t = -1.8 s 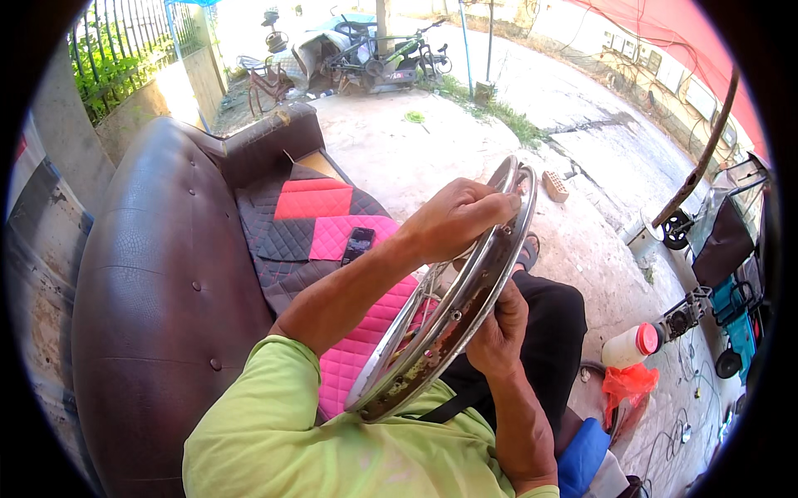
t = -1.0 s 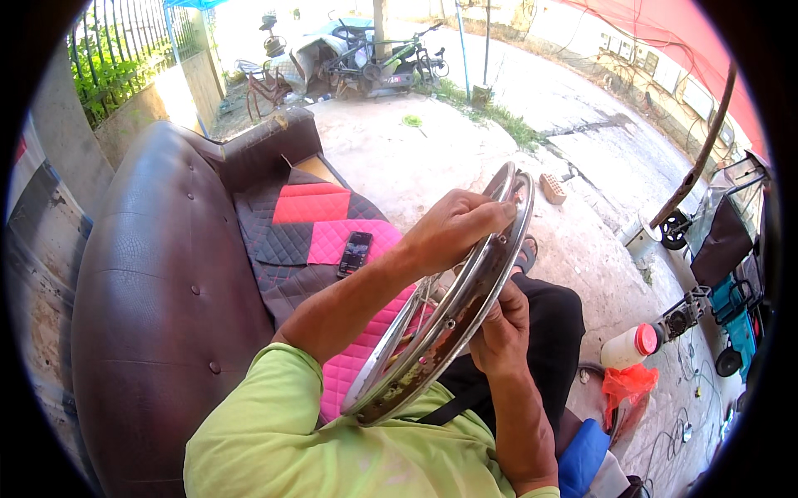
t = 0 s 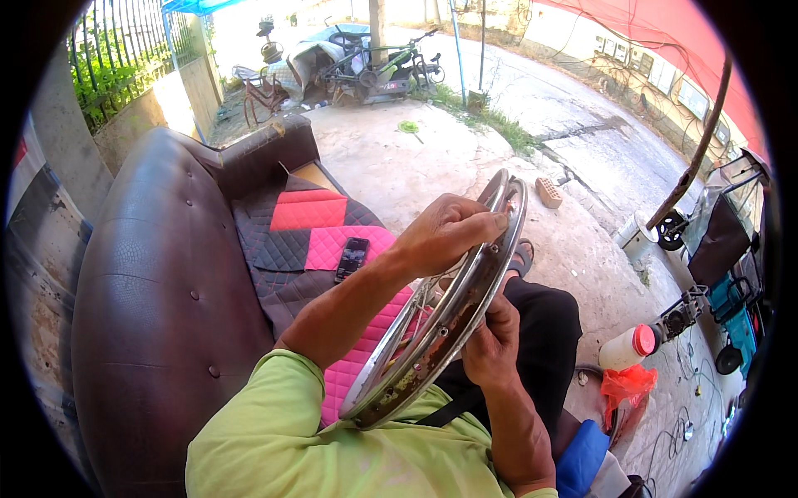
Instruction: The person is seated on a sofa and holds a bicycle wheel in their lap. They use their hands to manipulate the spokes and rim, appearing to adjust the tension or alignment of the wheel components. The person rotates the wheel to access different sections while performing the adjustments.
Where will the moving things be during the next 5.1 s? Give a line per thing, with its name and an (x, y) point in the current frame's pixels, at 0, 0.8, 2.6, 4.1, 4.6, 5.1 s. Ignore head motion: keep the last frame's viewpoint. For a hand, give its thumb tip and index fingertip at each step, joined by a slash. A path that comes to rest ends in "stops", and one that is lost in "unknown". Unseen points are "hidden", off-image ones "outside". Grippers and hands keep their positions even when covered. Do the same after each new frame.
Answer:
left hand: (500, 217)/(489, 251) (497, 218)/(488, 253) (503, 221)/(500, 251) (330, 290)/(329, 292) (336, 290)/(338, 290) (343, 274)/(343, 273)
right hand: (468, 305)/(448, 284) (473, 299)/(452, 286) (469, 317)/(448, 298) (488, 321)/(480, 293) (476, 321)/(461, 289) (465, 320)/(445, 304)

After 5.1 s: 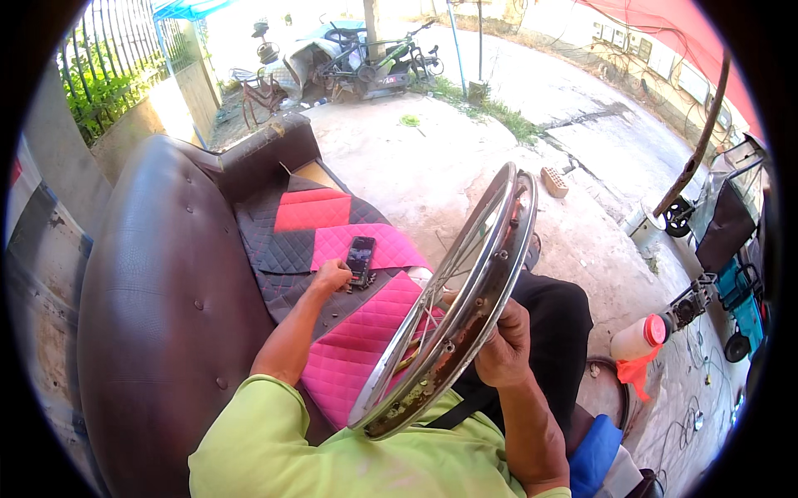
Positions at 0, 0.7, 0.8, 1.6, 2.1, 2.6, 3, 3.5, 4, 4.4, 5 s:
metal spoked bicycle wheel: (451, 303) (449, 303) (447, 303) (426, 299) (427, 298) (421, 294) (426, 295) (423, 293) stops
left hand: (351, 274)/(351, 272) (432, 272)/(457, 257) (435, 276)/(460, 267) (429, 282)/(442, 274) (416, 289)/(434, 281) (403, 287)/(421, 278) (407, 284)/(417, 275) (392, 284)/(407, 279) (392, 278)/(401, 273) (396, 282)/(412, 271) (384, 287)/(401, 277)
right hand: (478, 326)/(458, 309) (469, 311)/(443, 297) (464, 307)/(436, 293) (454, 285)/(434, 268) (454, 286)/(444, 257) (442, 267)/(425, 256) (445, 267)/(425, 261) (424, 293)/(403, 285) (419, 300)/(400, 284) stops

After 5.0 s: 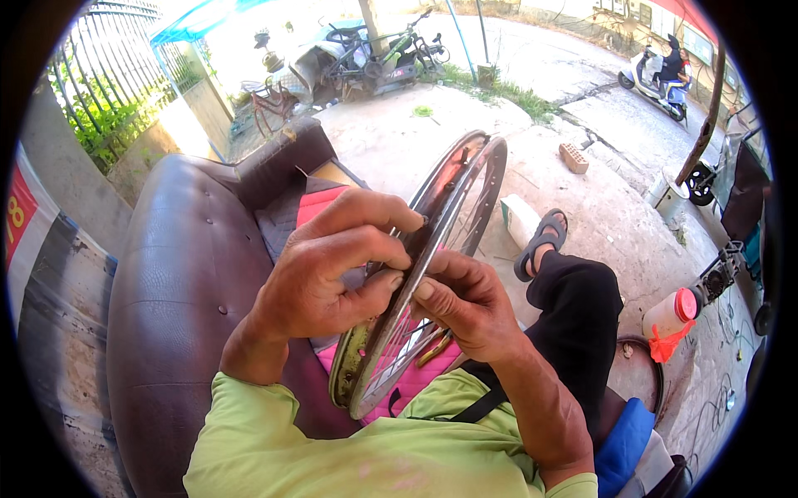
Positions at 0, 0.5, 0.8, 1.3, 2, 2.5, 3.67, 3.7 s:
metal spoked bicycle wheel: (419, 276) (422, 276) (424, 278) (427, 278) (430, 278) (432, 279) stops
left hand: (383, 275)/(396, 264) (386, 275)/(402, 264) (390, 276)/(404, 266) (388, 280)/(407, 268) (396, 283)/(414, 270) (405, 283)/(420, 272) stops

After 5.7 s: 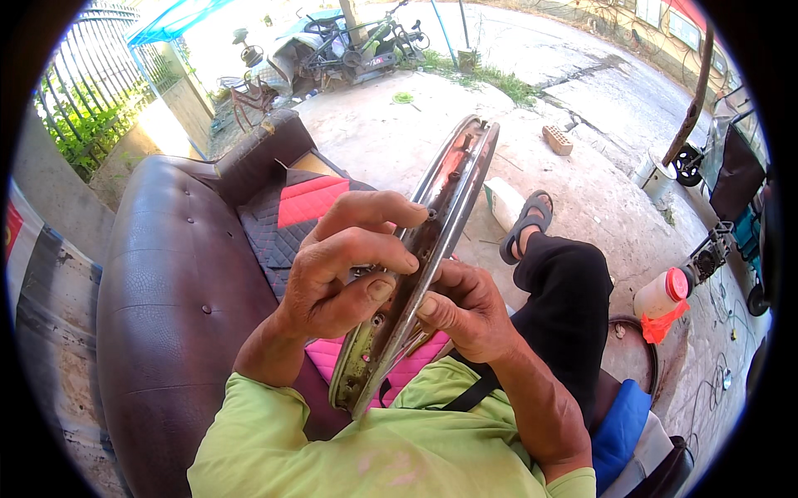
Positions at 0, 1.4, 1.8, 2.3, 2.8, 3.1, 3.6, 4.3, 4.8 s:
metal spoked bicycle wheel: (415, 268) (419, 268) (420, 269) (421, 269) (423, 269) stops
left hand: (383, 278)/(405, 262) (386, 282)/(411, 265) (386, 282)/(411, 266) (383, 283)/(412, 267) (383, 286)/(414, 267) (385, 286)/(415, 268) (392, 292)/(425, 271) (392, 292)/(425, 272) (386, 290)/(421, 270)
right hand: (416, 299)/(399, 293) (421, 300)/(403, 295) (420, 301)/(404, 294) (421, 303)/(405, 295) (421, 304)/(407, 294) (424, 303)/(410, 298) stops

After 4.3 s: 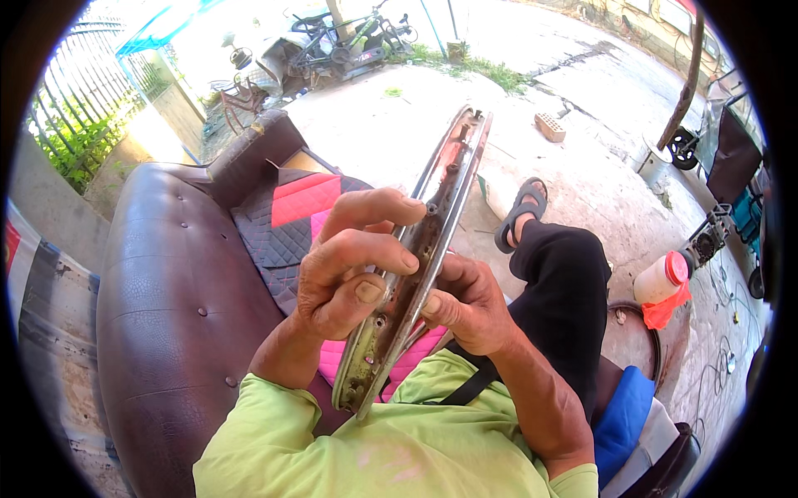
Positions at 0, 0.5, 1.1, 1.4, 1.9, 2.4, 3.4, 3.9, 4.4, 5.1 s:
metal spoked bicycle wheel: (414, 263) (412, 262) (383, 257) (375, 265) (378, 272) (383, 268) (368, 268) stops
left hand: (371, 285)/(406, 263) (365, 283)/(401, 261) (335, 264)/(367, 247) (346, 271)/(377, 257) (364, 273)/(392, 261) (367, 265)/(388, 244) (349, 273)/(346, 259) (359, 272)/(349, 261) (357, 276)/(362, 259) (369, 268)/(369, 249)
right hand: (418, 296)/(406, 293) (414, 293)/(401, 294) (389, 275)/(374, 284) (397, 276)/(379, 284) (409, 282)/(395, 286) (401, 271)/(384, 263) (392, 277)/(376, 272) stops

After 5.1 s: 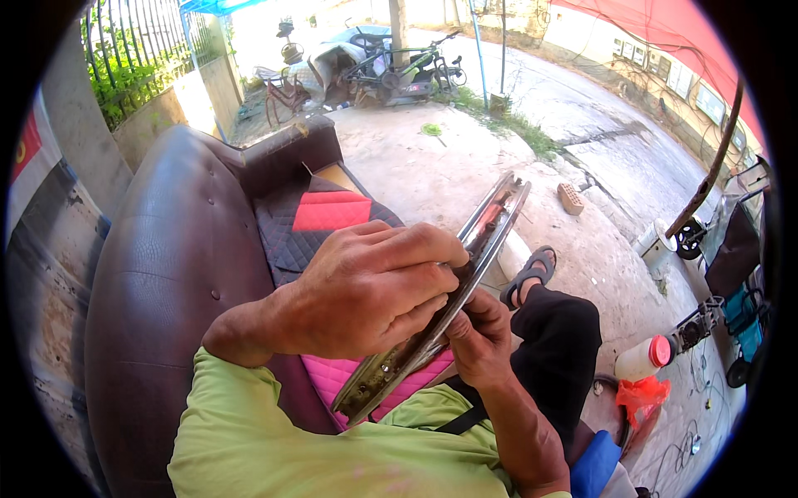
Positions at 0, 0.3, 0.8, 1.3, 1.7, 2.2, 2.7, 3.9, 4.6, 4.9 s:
left hand: (437, 300)/(448, 285) (436, 297)/(450, 283) (432, 296)/(444, 280) (433, 301)/(442, 287) (432, 300)/(443, 287) (428, 295)/(441, 280) (428, 303)/(440, 286) (423, 307)/(441, 294) (436, 300)/(466, 275) (442, 301)/(471, 267)
right hand: (448, 314)/(429, 299) (447, 314)/(428, 300) (443, 313)/(425, 298) (444, 316)/(426, 297) (441, 316)/(423, 299) (442, 312)/(426, 300) (444, 313)/(426, 299) (442, 315)/(421, 298) (462, 313)/(444, 288) (465, 314)/(450, 286)

